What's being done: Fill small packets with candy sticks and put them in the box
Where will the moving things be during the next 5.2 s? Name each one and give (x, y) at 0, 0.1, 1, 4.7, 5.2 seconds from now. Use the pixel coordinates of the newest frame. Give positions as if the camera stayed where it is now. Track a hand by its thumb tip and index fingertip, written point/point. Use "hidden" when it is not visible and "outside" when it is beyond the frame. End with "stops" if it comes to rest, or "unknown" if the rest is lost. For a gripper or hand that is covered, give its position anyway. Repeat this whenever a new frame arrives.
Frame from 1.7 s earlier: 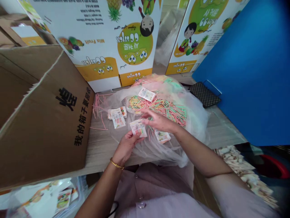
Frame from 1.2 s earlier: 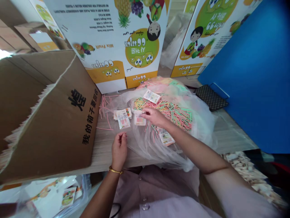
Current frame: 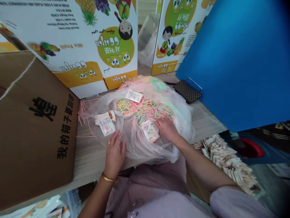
small white printed candy packet: (150, 127) (152, 125) (127, 135) hidden (128, 137)
right hand: (156, 122)/(155, 124) (158, 120)/(157, 122) (168, 110)/(165, 108) (153, 109)/(152, 108) (154, 112)/(154, 113)

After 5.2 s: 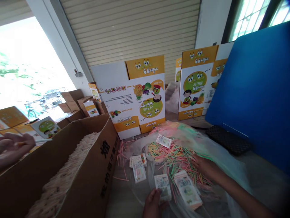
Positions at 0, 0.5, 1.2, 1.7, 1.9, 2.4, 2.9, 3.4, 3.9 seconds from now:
small white printed candy packet: (163, 187) (160, 184) (154, 178) (154, 177) (158, 176) (157, 172) (161, 173) (163, 176) (164, 175)
bunch of colorful candy sticks: hidden hidden hidden (177, 153) (181, 148) (165, 164) (168, 158) (165, 161) (164, 166)
left hand: (162, 188)/(161, 189) (158, 186)/(159, 186) (152, 179)/(152, 178) (152, 179)/(153, 179) (156, 177)/(157, 177) (158, 177)/(157, 179) (159, 178)/(159, 179) (161, 179)/(163, 180) (161, 180)/(162, 179)
right hand: (190, 160)/(190, 161) (191, 158)/(192, 162) (177, 161)/(177, 162) (176, 153)/(176, 152) (176, 147)/(176, 150) (162, 170)/(161, 166) (162, 153)/(169, 161) (164, 149)/(163, 163) (164, 152)/(161, 161)

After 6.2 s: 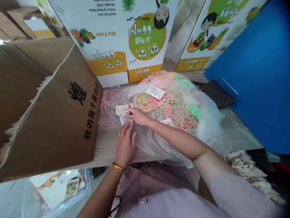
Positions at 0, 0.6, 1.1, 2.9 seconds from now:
small white printed candy packet: (167, 123) (168, 127) (174, 122) (147, 128)
left hand: (135, 134)/(134, 126) (141, 135)/(137, 126) (145, 134)/(145, 126) (148, 129)/(146, 127)
right hand: (125, 116)/(126, 117) (170, 128)/(174, 127) (180, 121)/(178, 123) (189, 108)/(185, 109)

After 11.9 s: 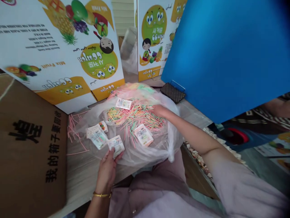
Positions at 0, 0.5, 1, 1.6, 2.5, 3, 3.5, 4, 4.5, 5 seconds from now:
small white printed candy packet: (116, 146) (114, 143) (117, 139) (117, 135) (122, 137) (121, 137) (122, 136) (123, 137) (122, 136) (122, 138)
bunch of colorful candy sticks: hidden hidden (150, 112) (127, 124) (120, 125) (118, 130) (120, 132) hidden hidden hidden
left hand: (115, 146)/(116, 144) (113, 143)/(114, 142) (115, 140)/(116, 139) (118, 138)/(117, 139) (119, 140)/(123, 138) (118, 139)/(122, 138) (118, 138)/(121, 136) (124, 139)/(125, 135) (124, 142)/(124, 136) (124, 142)/(124, 137)
right hand: (147, 112)/(150, 112) (150, 109)/(149, 114) (146, 111)/(146, 110) (124, 127)/(124, 126) (117, 113)/(120, 128) (112, 124)/(115, 136) (113, 124)/(111, 131) (115, 128)/(113, 135) (122, 121)/(119, 115) (119, 134)/(116, 133)

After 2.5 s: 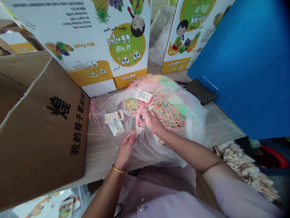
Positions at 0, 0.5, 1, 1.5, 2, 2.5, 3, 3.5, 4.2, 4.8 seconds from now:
small white printed candy packet: (139, 129) (138, 128) (139, 128) (139, 129) (139, 128) (139, 130) (116, 125) (118, 127) stops
small white printed candy packet: (159, 139) (159, 139) (159, 139) (159, 139) (159, 139) (159, 139) (159, 139) (159, 130) (156, 129) (144, 129)
bunch of colorful candy sticks: (143, 117) (138, 122) (139, 124) hidden hidden hidden hidden hidden hidden hidden
left hand: (137, 131)/(140, 130) (136, 131)/(139, 130) (136, 129)/(139, 128) (142, 132)/(142, 128) (141, 135)/(141, 129) (142, 135)/(141, 129) (130, 145)/(125, 136) (135, 143)/(127, 132) (142, 136)/(143, 129) (143, 130)/(142, 129)
right hand: (142, 104)/(141, 120) (134, 115)/(134, 127) (134, 115)/(131, 121) (134, 119)/(131, 125) (143, 113)/(139, 106) (138, 126)/(134, 124) (118, 123)/(119, 124) (161, 125)/(166, 126) (162, 123)/(164, 129) (176, 115)/(174, 117)

